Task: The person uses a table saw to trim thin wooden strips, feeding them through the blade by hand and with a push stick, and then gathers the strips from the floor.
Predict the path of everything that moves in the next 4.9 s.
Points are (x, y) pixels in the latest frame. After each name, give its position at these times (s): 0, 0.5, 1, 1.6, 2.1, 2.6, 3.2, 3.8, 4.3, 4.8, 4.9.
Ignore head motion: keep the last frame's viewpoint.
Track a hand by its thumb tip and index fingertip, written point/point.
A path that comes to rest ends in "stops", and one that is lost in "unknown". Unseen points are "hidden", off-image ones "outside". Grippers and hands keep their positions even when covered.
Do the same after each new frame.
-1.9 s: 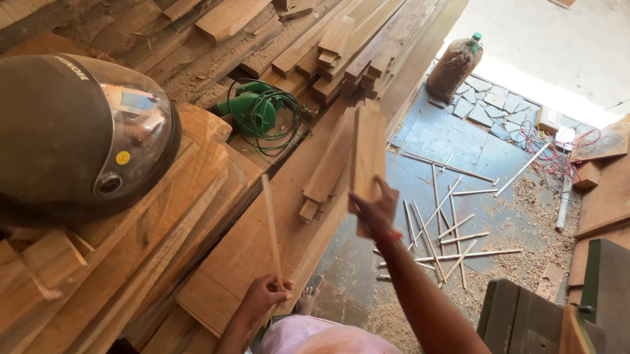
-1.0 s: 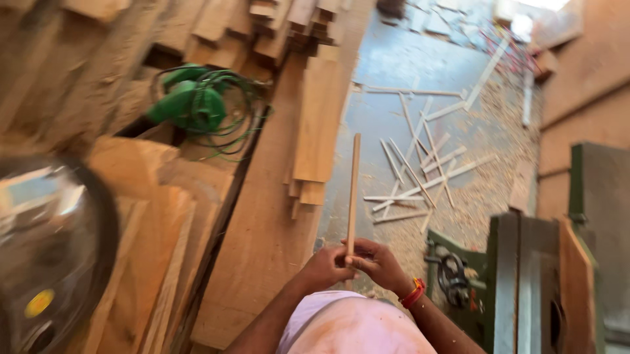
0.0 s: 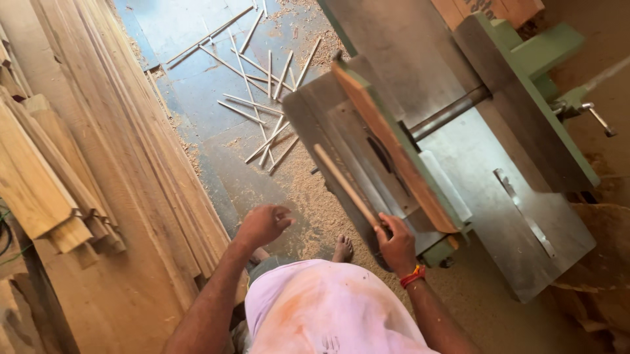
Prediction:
thin wooden strip: (349, 192) (342, 203) (342, 203) (342, 203) (342, 203) (342, 203) (342, 203) (342, 203) (315, 197) (387, 235) (388, 236)
green saw fence with wooden face: (398, 149) (398, 149) (383, 149) (383, 158) (388, 159) (406, 144) (412, 144) (378, 154) stops
black locking knob: (445, 263) (445, 263) (432, 262) (434, 268) (438, 266) (439, 263) (427, 261) hidden hidden hidden hidden
left hand: (293, 221)/(291, 214) (343, 131)/(323, 150) (307, 56)/(307, 51) (307, 63)/(305, 62) (313, 55)/(300, 59) (443, 221)/(457, 211) (439, 219)/(453, 210) (376, 229)/(366, 223) (315, 190)/(302, 206) (376, 228)/(380, 239) (379, 230)/(383, 241)
right hand: (378, 227)/(382, 215) (429, 245)/(428, 244) (408, 261)/(409, 264) (414, 262)/(418, 265) (419, 263)/(425, 267) (418, 257)/(425, 261) (409, 265)/(413, 268) (399, 248)/(398, 245) (393, 257)/(400, 263) (405, 272)/(397, 263) (411, 273)/(400, 261)

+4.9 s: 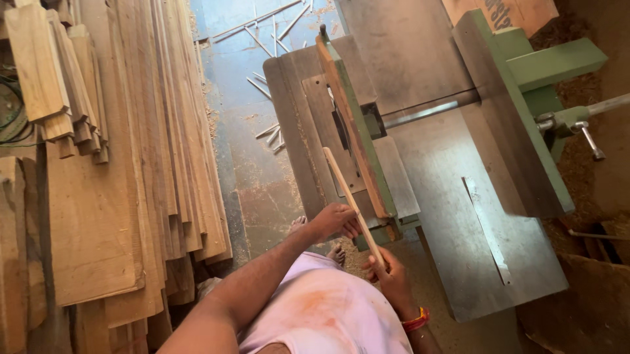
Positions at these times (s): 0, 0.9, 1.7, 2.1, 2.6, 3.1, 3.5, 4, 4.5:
thin wooden strip: (355, 210) (369, 209) (368, 201) (364, 191) (378, 223) (399, 259) (403, 258) stops
left hand: (356, 212)/(358, 224) (371, 214)/(356, 187) (361, 207)/(355, 177) (355, 193)/(353, 165) (368, 207)/(364, 201) (399, 241)/(404, 230) (409, 240)/(411, 225) (403, 227)/(414, 212) (404, 221)/(413, 206)
right hand: (372, 257)/(368, 246) (383, 262)/(387, 249) (382, 267)/(383, 238) (387, 253)/(377, 238) (395, 288)/(399, 267) (392, 336)/(404, 314) (384, 332)/(396, 299) (405, 313)/(408, 303) (400, 314)/(404, 298)

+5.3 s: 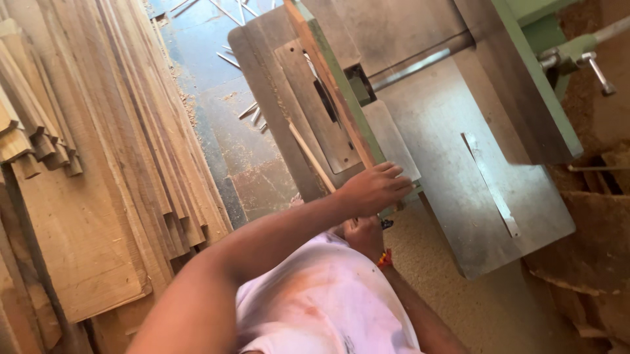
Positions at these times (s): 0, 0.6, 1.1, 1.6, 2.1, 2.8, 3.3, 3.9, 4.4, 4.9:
thin wooden strip: (320, 170) (324, 174) (324, 174) (324, 174) (324, 174) (323, 178) (367, 182) (367, 177) (358, 159) (351, 150)
green saw fence with wooden face: (337, 90) (339, 87) (343, 86) (342, 86) (347, 87) (346, 99) stops
left hand: (397, 198)/(408, 190) (381, 176)/(385, 176) (379, 177)/(383, 176) (382, 175)/(384, 175) (384, 178)/(384, 176) (313, 188)/(310, 185) (363, 191)/(356, 167) (358, 190)/(353, 156) (352, 180)/(348, 146) (346, 170)/(343, 136)
right hand: (347, 216)/(351, 212) (376, 226)/(375, 224) (377, 219)/(380, 222) (375, 223)/(375, 225) (372, 227)/(374, 214) (350, 227)/(357, 214) (389, 240)/(389, 223) (393, 235)/(388, 211) (390, 226)/(380, 199) (385, 216)/(375, 189)

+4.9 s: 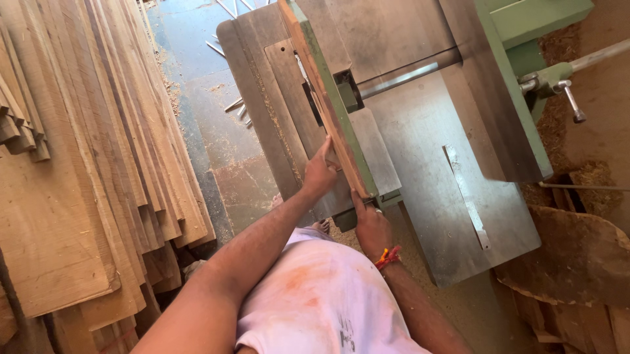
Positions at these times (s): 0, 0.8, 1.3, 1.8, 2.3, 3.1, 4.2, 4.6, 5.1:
thin wooden strip: (334, 149) (372, 238) (393, 223) (404, 203) (405, 222) (409, 225) (315, 169) (337, 167) (337, 167)
small wood sliver: hidden hidden (377, 178) (389, 176) hidden hidden (385, 237) hidden hidden
left hand: (328, 169)/(326, 135) (344, 177)/(337, 166) (374, 178)/(376, 159) (380, 178)/(381, 173) (404, 187)/(411, 163) (409, 192)/(417, 171) (375, 195)/(395, 185) (372, 183)/(374, 182) (374, 182)/(375, 181)
right hand: (364, 218)/(355, 190) (398, 303)/(397, 292) (400, 281)/(404, 265) (403, 267)/(396, 247) (418, 279)/(389, 277) (413, 276)/(394, 294) (338, 206)/(341, 204) (370, 226)/(374, 213) (362, 221)/(364, 223)

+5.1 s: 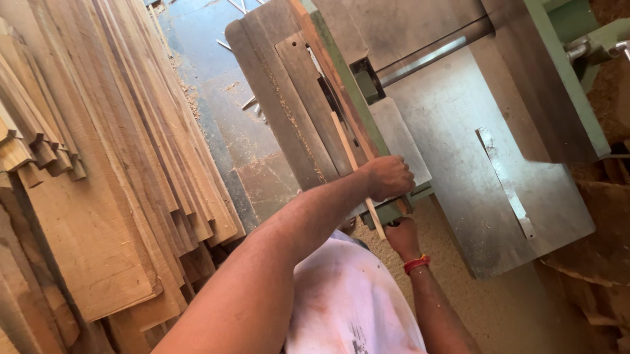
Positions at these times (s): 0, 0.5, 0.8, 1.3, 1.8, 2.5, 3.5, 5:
thin wooden strip: (356, 172) (356, 172) (356, 172) (356, 172) (356, 172) (356, 172) (357, 173) (365, 162)
left hand: (396, 188)/(396, 186) (394, 189)/(395, 186) (395, 187)/(394, 185) (396, 186)/(393, 183) (395, 184)/(394, 182) (401, 185)/(396, 182) (359, 195)/(351, 194) (367, 180)/(353, 144)
right hand: (386, 223)/(388, 224) (387, 223)/(388, 222) (387, 222)/(389, 221) (388, 223)/(389, 222) (387, 220)/(390, 219) (385, 219)/(391, 221) (375, 232)/(389, 218) (398, 229)/(388, 214)

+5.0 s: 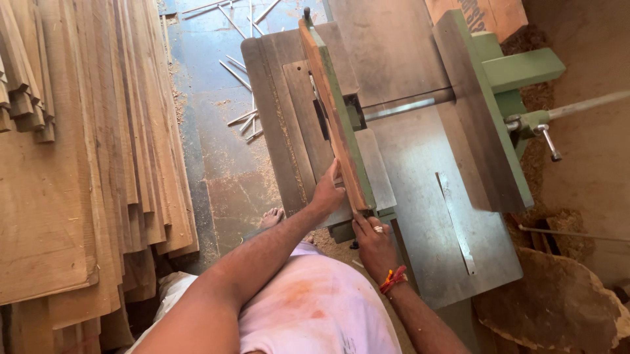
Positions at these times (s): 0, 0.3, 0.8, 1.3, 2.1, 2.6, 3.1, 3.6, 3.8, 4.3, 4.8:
thin wooden strip: (343, 171) (339, 160) (333, 148) (333, 134) (326, 118) (329, 113) (347, 171) (359, 211) (356, 207) (329, 171) (325, 142)
left hand: (341, 190)/(333, 157) (344, 182)/(333, 150) (350, 194)/(333, 162) (343, 179)/(336, 157) (345, 170)/(340, 154) (348, 166)/(347, 161) (364, 229)/(368, 210) (358, 197)/(349, 191) (355, 200)/(356, 197) (304, 162)/(312, 161) (293, 157)/(299, 159)
right hand: (363, 236)/(356, 221) (361, 226)/(359, 211) (352, 220)/(348, 206) (348, 193)/(347, 178) (342, 186)/(340, 174) (347, 182)/(342, 172) (366, 245)/(363, 227) (374, 268)/(378, 256) (359, 266)/(366, 250) (320, 243)/(317, 231) (312, 202)/(316, 195)

